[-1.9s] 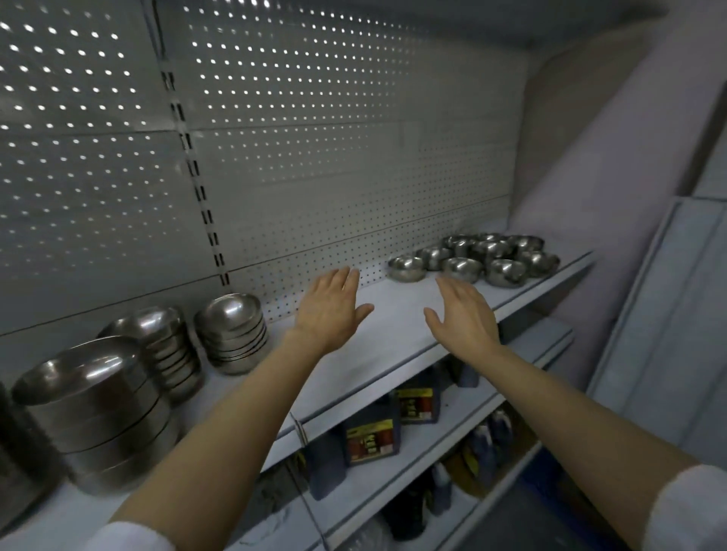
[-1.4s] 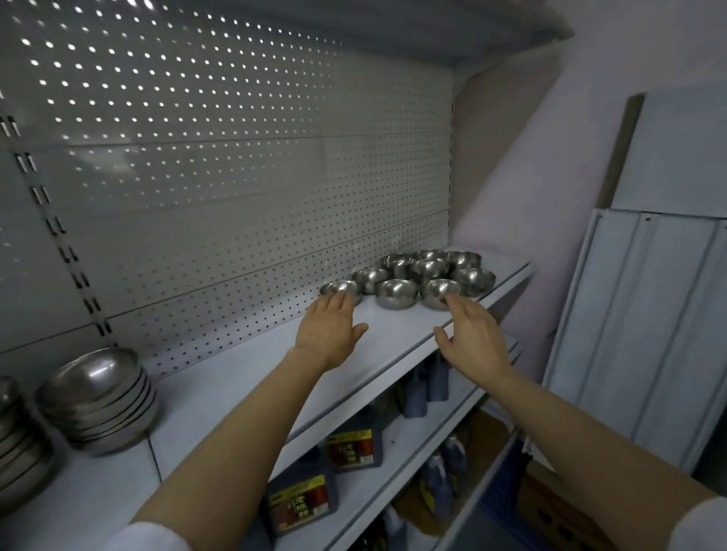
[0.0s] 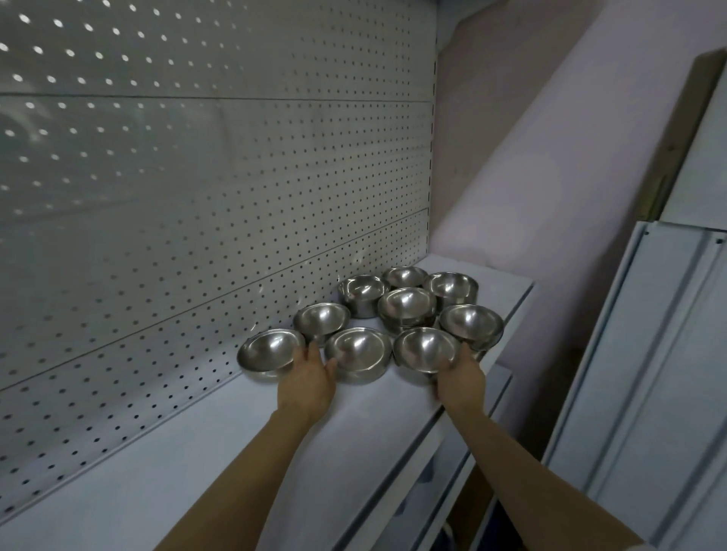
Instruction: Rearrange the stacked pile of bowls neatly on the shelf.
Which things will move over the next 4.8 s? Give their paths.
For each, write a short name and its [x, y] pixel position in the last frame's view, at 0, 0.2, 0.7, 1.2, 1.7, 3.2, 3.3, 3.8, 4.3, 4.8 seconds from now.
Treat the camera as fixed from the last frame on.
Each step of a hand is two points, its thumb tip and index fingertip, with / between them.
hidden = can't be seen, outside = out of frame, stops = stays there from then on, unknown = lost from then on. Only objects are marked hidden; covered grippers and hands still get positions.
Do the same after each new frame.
small steel bowl: [359, 353] [360, 353] [354, 360] [254, 450] outside outside outside outside stops
small steel bowl: [425, 352] [428, 352] [433, 360] [352, 405] outside outside outside outside stops
left hand: [334, 354]/[315, 340] [341, 348]/[316, 335] [335, 349]/[320, 336] [216, 453]/[194, 430] outside unknown
right hand: [447, 354]/[452, 348] [452, 363]/[454, 343] [458, 369]/[461, 346] [388, 409]/[379, 391] outside outside outside outside outside/[177, 550] [354, 463]/[372, 406]

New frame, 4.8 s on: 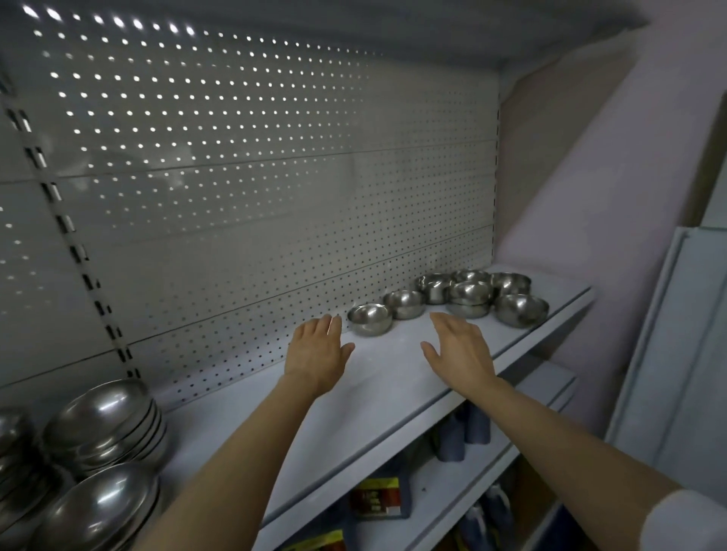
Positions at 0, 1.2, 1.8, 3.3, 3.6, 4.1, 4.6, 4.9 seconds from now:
small steel bowl: [369, 318] [371, 316] [355, 322] [163, 432] [85, 483] [95, 506] [84, 542] [91, 534]
small steel bowl: [404, 303] [404, 303] [402, 302] [265, 356] [214, 385] [141, 434] [99, 478] [96, 489]
left hand: [351, 339]/[336, 313] [357, 319]/[350, 316] [336, 320]/[333, 314] [105, 456]/[93, 434] [13, 508]/[10, 480] [35, 521]/[27, 507] [75, 527]/[56, 490] outside/[58, 490]
right hand: [426, 347]/[437, 321] [418, 312]/[427, 294] [408, 297]/[426, 294] [295, 351]/[288, 335] [244, 379]/[239, 363] [173, 419]/[172, 398] [138, 451]/[142, 428] [142, 463]/[145, 439]

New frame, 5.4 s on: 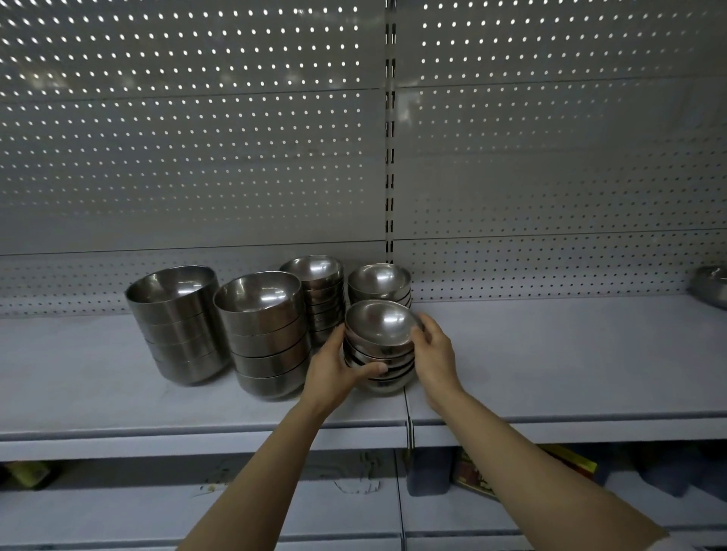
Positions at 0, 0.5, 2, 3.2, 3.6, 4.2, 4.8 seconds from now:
small steel bowl: [381, 327] [379, 330] [379, 331] [366, 331] stops
left hand: [389, 364]/[361, 319] [384, 369]/[355, 325] [388, 356]/[349, 309] outside/[723, 300] outside outside outside
right hand: [416, 325]/[409, 311] [414, 325]/[414, 312] [406, 335]/[419, 313] outside outside outside outside

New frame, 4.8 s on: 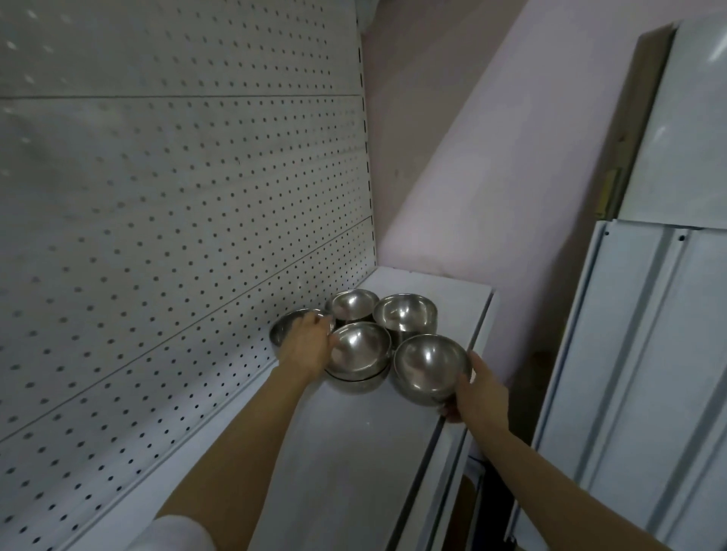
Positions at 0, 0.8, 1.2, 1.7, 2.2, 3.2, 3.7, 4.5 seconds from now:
small steel bowl: [358, 349] [356, 331] [319, 338] outside hidden hidden hidden hidden
small steel bowl: [431, 367] [434, 371] [416, 378] [350, 529] outside hidden hidden hidden
left hand: [337, 332]/[330, 318] [335, 305]/[345, 290] [286, 319]/[292, 300] [95, 550]/[91, 506] unknown
right hand: [463, 369]/[466, 348] [465, 374]/[473, 346] [450, 385]/[459, 351] [401, 502]/[405, 462] outside unknown

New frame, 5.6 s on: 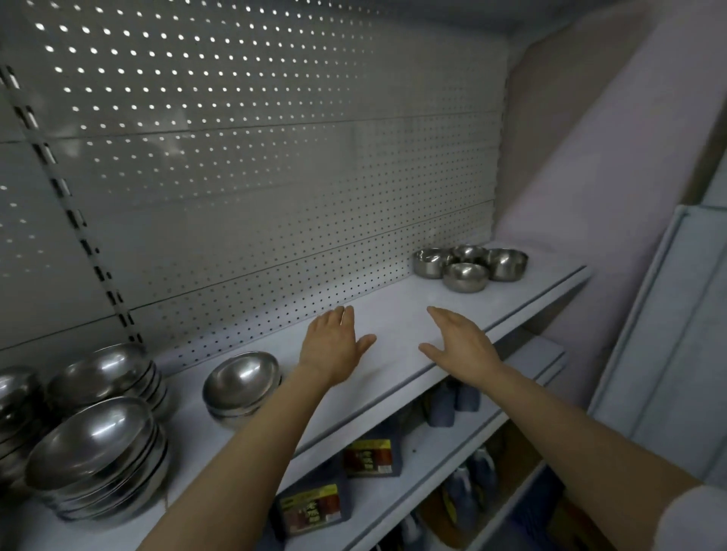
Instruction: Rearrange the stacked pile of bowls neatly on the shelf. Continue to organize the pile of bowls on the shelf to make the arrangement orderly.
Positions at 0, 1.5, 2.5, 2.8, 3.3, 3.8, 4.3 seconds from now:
small steel bowl: [465, 276] [464, 277] [445, 250] [439, 251] [436, 242] [412, 240] [373, 291]
small steel bowl: [469, 253] [469, 253] [469, 253] [465, 250] [466, 219] [459, 224] [425, 283]
left hand: [372, 330]/[348, 301] [449, 267]/[440, 277] [427, 243]/[429, 233] [422, 243]/[420, 238] [419, 236]/[414, 228] [391, 237]/[383, 228] [342, 294]/[329, 282]
right hand: [419, 340]/[432, 302] [494, 278]/[504, 260] [475, 239]/[479, 227] [475, 249]/[468, 248] [484, 222]/[474, 211] [478, 228]/[474, 215] [436, 281]/[433, 264]

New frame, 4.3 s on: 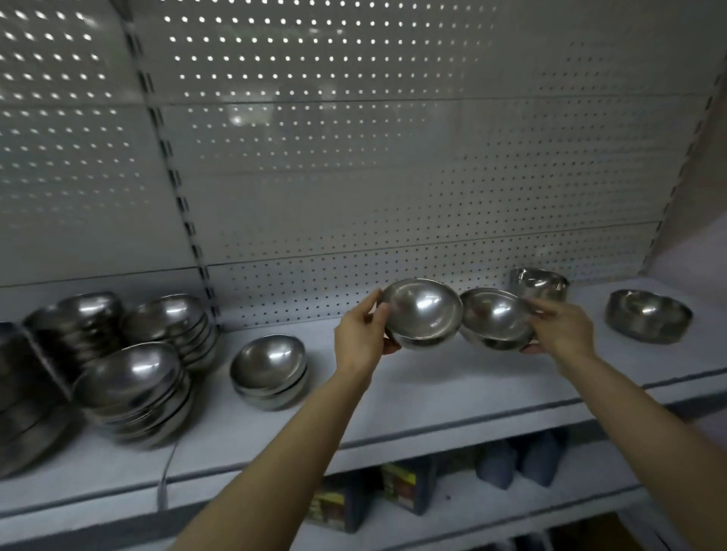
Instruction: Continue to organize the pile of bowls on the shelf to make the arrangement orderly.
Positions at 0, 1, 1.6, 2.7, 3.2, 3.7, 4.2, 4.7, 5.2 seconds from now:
small steel bowl: [420, 311] [269, 349] [262, 367] [261, 375] [258, 376] [261, 372] [267, 376] hidden hidden
small steel bowl: [496, 318] [350, 323] [285, 335] [286, 345] [287, 344] [289, 339] [269, 337] stops
left hand: [381, 305]/[375, 287] [235, 345]/[241, 332] [215, 348]/[232, 368] [264, 382]/[236, 334] [252, 367]/[226, 331] [249, 344]/[240, 328] [326, 321]/[309, 273] [448, 309]/[440, 256] [518, 310]/[511, 267]
right hand: [519, 317]/[521, 295] [371, 318]/[371, 298] [307, 323]/[299, 313] [295, 323]/[296, 324] [287, 350]/[287, 338] [292, 347]/[306, 336] [389, 322]/[413, 290] [555, 341]/[581, 308] [661, 368]/[691, 335]

